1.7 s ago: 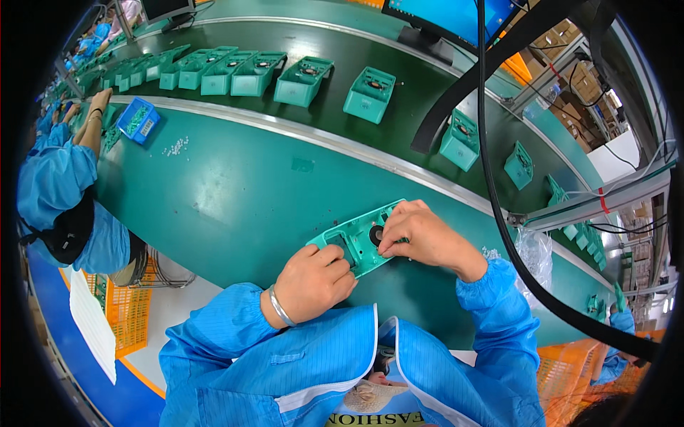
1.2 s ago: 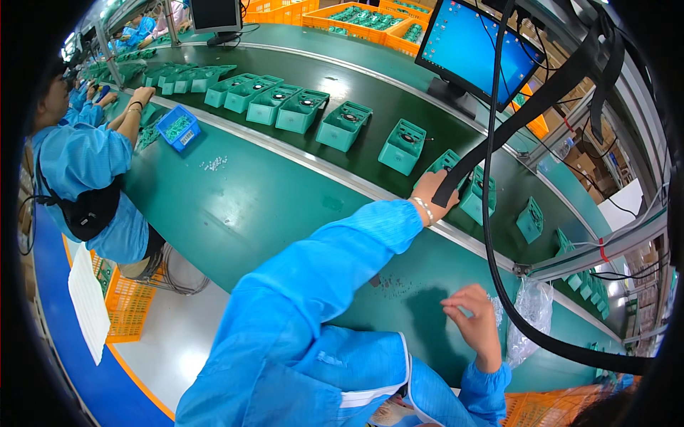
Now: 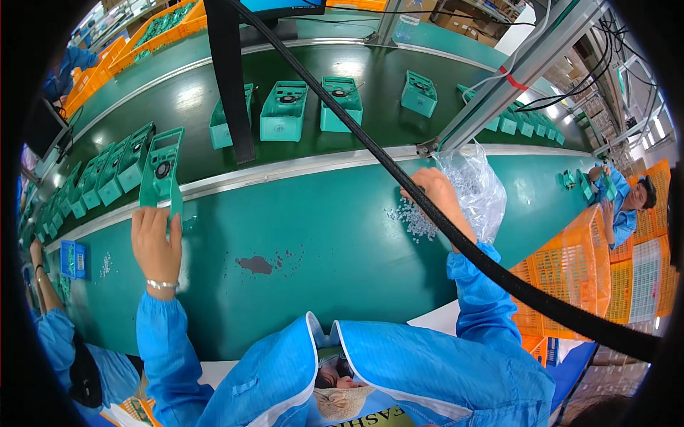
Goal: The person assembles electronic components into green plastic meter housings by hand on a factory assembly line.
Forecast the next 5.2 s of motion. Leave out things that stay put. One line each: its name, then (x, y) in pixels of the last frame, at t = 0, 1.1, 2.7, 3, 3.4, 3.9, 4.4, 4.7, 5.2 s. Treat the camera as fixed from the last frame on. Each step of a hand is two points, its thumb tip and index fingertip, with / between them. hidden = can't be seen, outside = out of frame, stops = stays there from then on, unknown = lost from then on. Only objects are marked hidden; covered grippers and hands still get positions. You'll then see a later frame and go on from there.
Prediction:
green plastic meter housing: (162, 173) (238, 293) (217, 304) (215, 303) (178, 171) (195, 136) stops
green plastic meter housing: (136, 157) (136, 157) (136, 157) (136, 157) (136, 157) (136, 157) (147, 148) (149, 147) (137, 188)
left hand: (172, 216)/(166, 214) (260, 343)/(257, 338) (254, 345)/(250, 339) (253, 345)/(249, 338) (209, 199)/(201, 198) (180, 138)/(176, 125) (159, 158)/(150, 153) (158, 159)/(151, 155) (146, 231)/(141, 225)
right hand: (405, 193)/(407, 189) (310, 266)/(309, 262) (275, 300)/(275, 297) (274, 294)/(270, 291) (324, 273)/(315, 264) (406, 202)/(407, 197) (381, 202)/(384, 200) stops

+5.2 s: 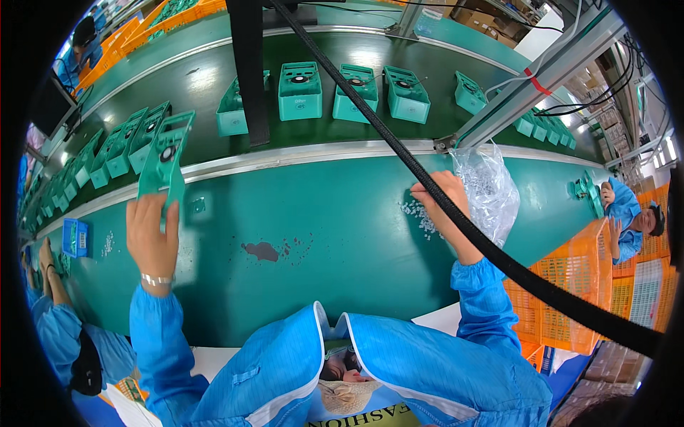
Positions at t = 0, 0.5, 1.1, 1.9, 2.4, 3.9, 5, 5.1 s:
green plastic meter housing: (166, 158) (236, 268) (248, 294) (245, 293) (254, 281) (243, 294) (227, 301) (226, 300)
left hand: (169, 205)/(163, 199) (244, 327)/(239, 319) (261, 342)/(258, 338) (263, 345)/(262, 338) (254, 341)/(252, 335) stops
right hand: (414, 195)/(416, 193) (406, 195)/(407, 193) (265, 250)/(264, 248) (265, 260)/(258, 255) (335, 223)/(332, 211) (294, 293)/(292, 287) (277, 298)/(276, 295) (274, 297)/(273, 294)

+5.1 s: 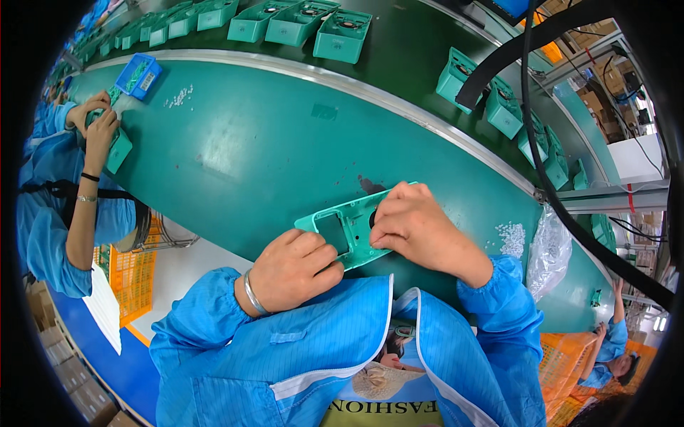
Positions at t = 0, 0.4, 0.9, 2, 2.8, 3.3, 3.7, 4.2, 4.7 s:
green plastic meter housing: (354, 228) (371, 117) (430, 66) stops
green plastic meter housing: (342, 36) (342, 36) (342, 36) (324, 72) (315, 223) (312, 222) (309, 222) (313, 219) (390, 42)
left hand: (327, 277)/(332, 272) (364, 169)/(364, 159) (392, 52)/(396, 36) (290, 125)/(288, 116) (302, 286)/(306, 279) unknown
right hand: (377, 247)/(378, 244) (434, 246)/(435, 235) (499, 249)/(504, 244) (504, 221)/(506, 220) (359, 225)/(361, 222) (352, 246)/(355, 241) (353, 242)/(354, 239) (352, 235)/(351, 228) (445, 280)/(449, 271)

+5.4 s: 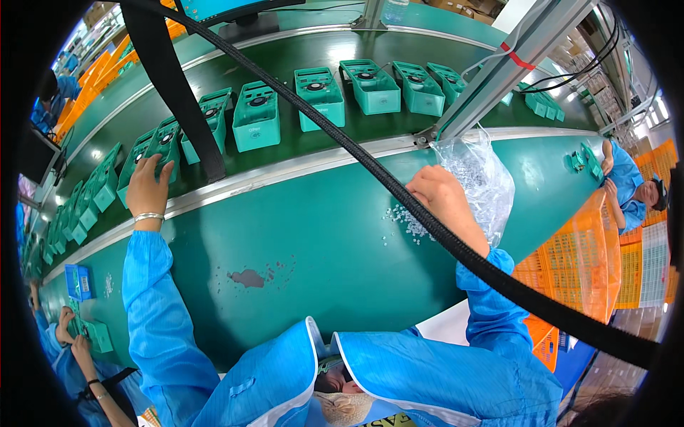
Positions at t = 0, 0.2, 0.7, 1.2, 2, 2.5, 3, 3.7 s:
green plastic meter housing: (164, 147) (163, 147) (148, 161) (165, 266) (258, 307) (256, 312) (257, 315) (246, 316)
left hand: (167, 162)/(157, 156) (169, 161)/(161, 159) (155, 192)/(148, 189) (188, 324)/(176, 319) (269, 369)/(259, 360) (264, 374)/(256, 361) (272, 366)/(271, 355) (266, 368)/(266, 357)
right hand: (408, 196)/(409, 193) (406, 196)/(405, 195) (403, 194)/(405, 192) (404, 192)/(405, 190) (394, 195)/(393, 192) (393, 197)/(392, 195) (265, 279)/(264, 276) (255, 298)/(246, 286)

